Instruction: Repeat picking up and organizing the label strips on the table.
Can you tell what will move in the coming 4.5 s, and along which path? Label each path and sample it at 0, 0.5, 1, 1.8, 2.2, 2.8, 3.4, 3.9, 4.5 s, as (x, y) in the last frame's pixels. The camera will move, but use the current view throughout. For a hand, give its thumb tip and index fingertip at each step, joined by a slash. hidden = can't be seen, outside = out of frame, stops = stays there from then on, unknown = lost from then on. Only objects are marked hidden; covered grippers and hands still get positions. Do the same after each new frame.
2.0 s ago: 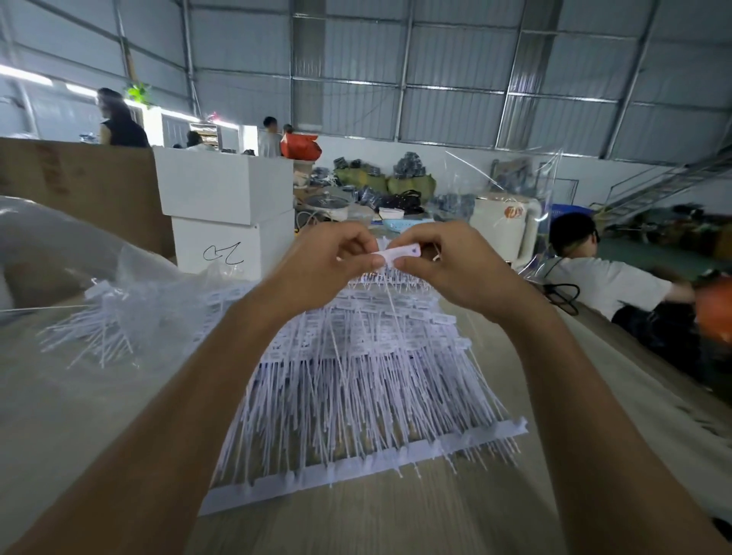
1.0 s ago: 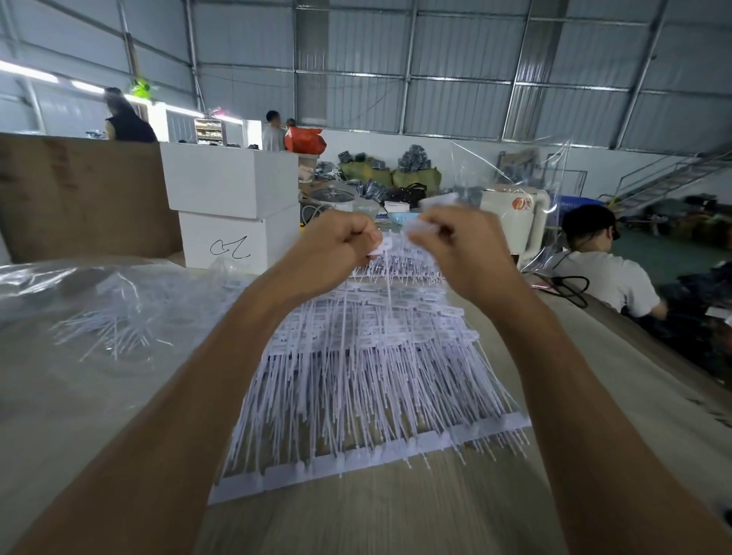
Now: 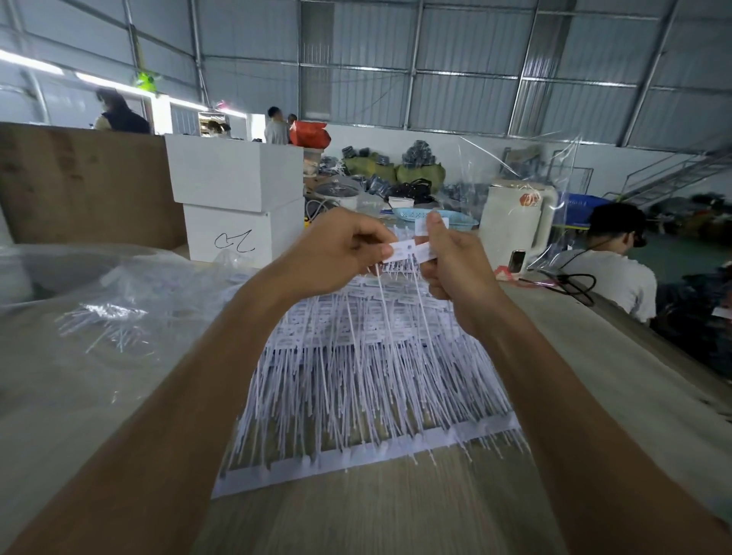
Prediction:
white label strip with string tags: (403, 249) (389, 238) (391, 236) (369, 245) (396, 249) (393, 252) (398, 244) (395, 238) (398, 234)
left hand: (387, 249)/(397, 248) (385, 239)/(371, 236) (375, 234)/(372, 254) (363, 235)/(344, 257) (375, 258)/(390, 261) (383, 267)/(374, 255) (384, 236)/(380, 255) (374, 224)/(367, 251) (367, 227)/(368, 249)
right hand: (431, 210)/(415, 250) (379, 231)/(377, 256) (392, 233)/(406, 250) (451, 225)/(448, 227) (407, 227)/(407, 239) (371, 259)/(386, 267) (398, 242)/(407, 244) (384, 241)/(390, 236) (374, 233)/(394, 244)

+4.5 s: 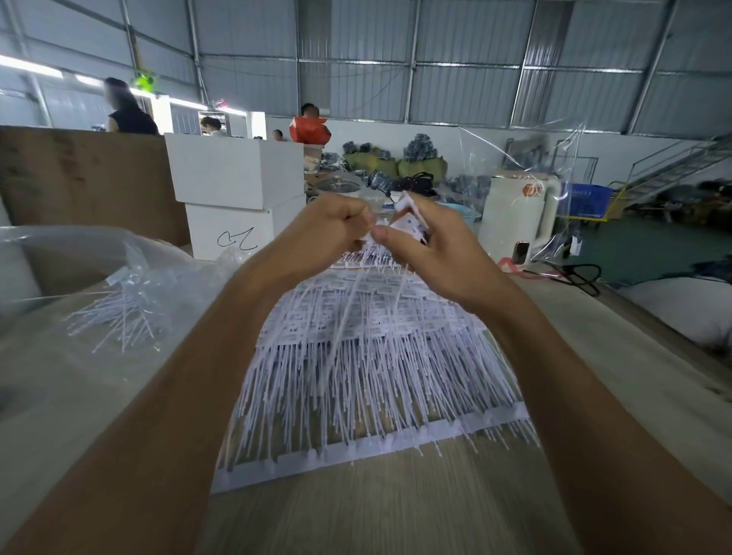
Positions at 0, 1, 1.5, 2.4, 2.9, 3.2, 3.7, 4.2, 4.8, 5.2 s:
white label strip with string tags: (398, 228) (401, 249) (401, 251) (415, 241) (390, 231) (474, 212) (410, 239) (414, 237) (413, 236) (407, 229)
left hand: (367, 221)/(368, 243) (376, 256)/(409, 250) (383, 268)/(392, 251) (391, 241)/(387, 255) (363, 233)/(351, 256) (359, 217)/(340, 244) (387, 246)/(390, 247) (392, 241)/(383, 240) (383, 231)/(370, 255) (376, 216)/(360, 251)
right hand: (374, 227)/(394, 238) (417, 209)/(420, 217) (386, 227)/(392, 253) (402, 254)/(404, 256) (380, 241)/(386, 235) (453, 218)/(448, 219) (406, 227)/(400, 235) (387, 243)/(396, 251) (388, 241)/(407, 243) (384, 239)/(398, 238)

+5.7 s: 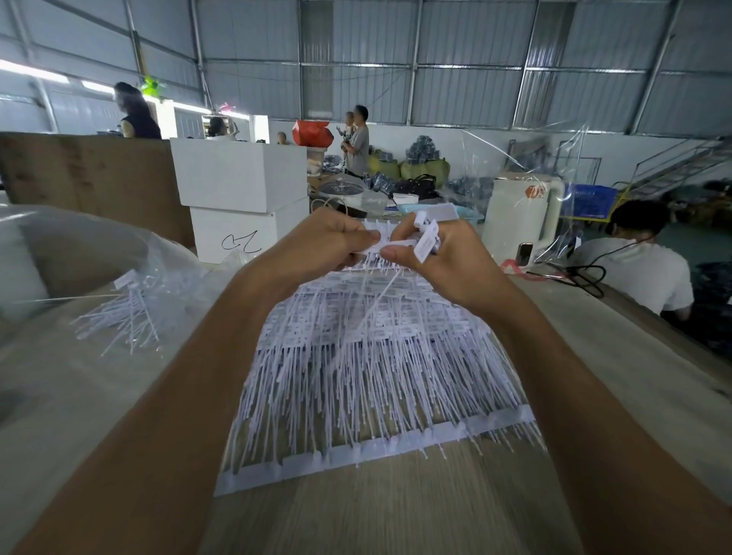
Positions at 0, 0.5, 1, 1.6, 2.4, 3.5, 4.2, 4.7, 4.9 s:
white label strip with string tags: (403, 236) (405, 260) (402, 259) (402, 246) (400, 238) (406, 247) (401, 240) stops
left hand: (380, 237)/(356, 259) (373, 273)/(389, 277) (377, 272)/(375, 254) (376, 243)/(377, 251) (366, 227)/(351, 256) (374, 256)/(387, 259) (377, 254)/(372, 242) (377, 253)/(373, 241) (382, 254)/(377, 247)
right hand: (381, 253)/(392, 259) (407, 261)/(407, 263) (395, 243)/(392, 257) (392, 249)/(397, 253) (376, 254)/(386, 262) (403, 241)/(409, 250) (373, 247)/(389, 257) (375, 251)/(384, 251) (375, 252)/(383, 253)

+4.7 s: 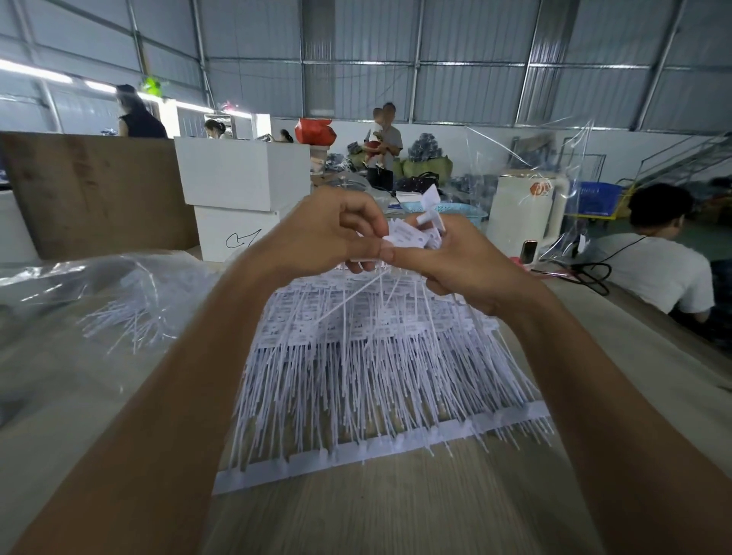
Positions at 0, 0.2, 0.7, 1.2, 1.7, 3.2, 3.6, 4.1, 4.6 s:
white label strip with string tags: (409, 238) (408, 236) (407, 225) (399, 222) (408, 226) (412, 239) (404, 237) (413, 221) (413, 229)
left hand: (384, 251)/(380, 239) (389, 252)/(383, 245) (371, 230)/(376, 226) (361, 227)/(353, 209) (384, 245)/(380, 227) (388, 251)/(385, 226) (391, 255)/(387, 224) (390, 220)/(384, 222) (388, 221)/(386, 229)
right hand: (381, 249)/(390, 248) (382, 250)/(390, 250) (389, 234)/(403, 233) (382, 227)/(395, 234) (395, 223)/(401, 225) (398, 228)/(415, 249) (385, 251)/(399, 252) (403, 229)/(407, 226) (394, 244)/(403, 248)

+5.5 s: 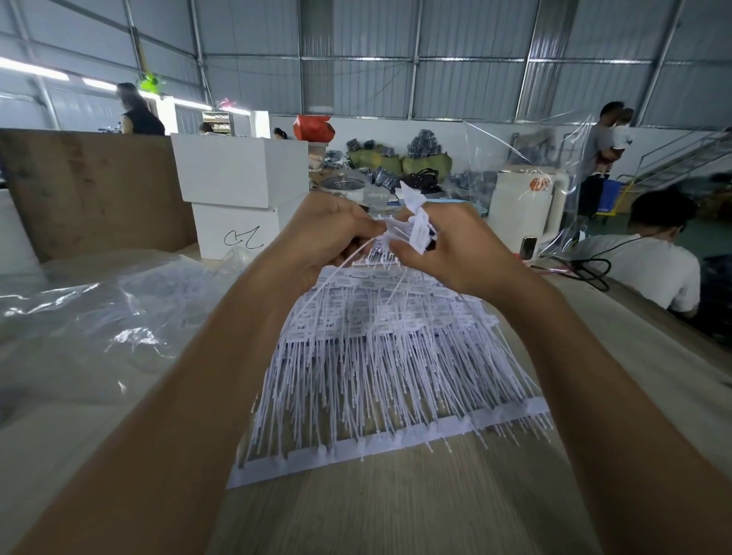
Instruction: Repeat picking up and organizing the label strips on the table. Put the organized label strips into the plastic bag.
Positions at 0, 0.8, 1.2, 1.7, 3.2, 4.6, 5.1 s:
white label strip with string tags: (409, 228) (416, 219) (436, 225) (417, 234) (478, 228) (90, 329) (136, 325)
clear plastic bag: (124, 320) (124, 320) (124, 320) (124, 320) (124, 320) (72, 316) (90, 294)
left hand: (379, 230)/(377, 238) (410, 187)/(408, 196) (385, 191)/(401, 197) (396, 216)/(384, 227) (472, 233)/(458, 273) (88, 330)/(74, 370) unknown
right hand: (388, 244)/(410, 250) (411, 195)/(397, 209) (411, 201)/(388, 237) (405, 204)/(368, 245) (493, 179)/(491, 190) (159, 258)/(166, 277) (146, 315)/(174, 252)

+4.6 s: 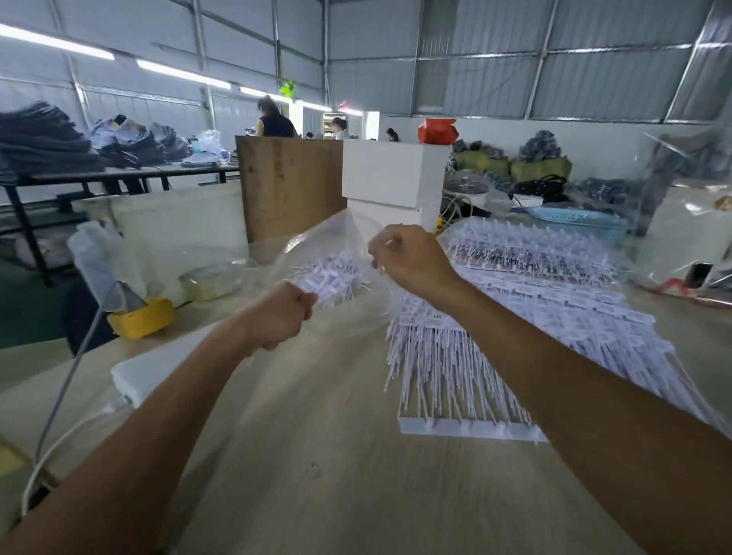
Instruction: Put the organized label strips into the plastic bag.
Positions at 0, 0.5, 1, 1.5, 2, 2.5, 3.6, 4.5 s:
white label strip with string tags: (318, 292) (338, 294) (355, 296) hidden hidden hidden hidden hidden
clear plastic bag: (320, 280) (351, 266) (329, 278) (392, 293) stops
white label strip with string tags: hidden hidden hidden (577, 297) (619, 295) (644, 284) (613, 278) (627, 258)
right hand: (375, 244)/(375, 260) (382, 287)/(394, 242) (545, 307)/(543, 291) (637, 325)/(629, 325) (644, 310)/(637, 298) (651, 290)/(638, 286) (693, 228)/(683, 226) (657, 245)/(635, 239)

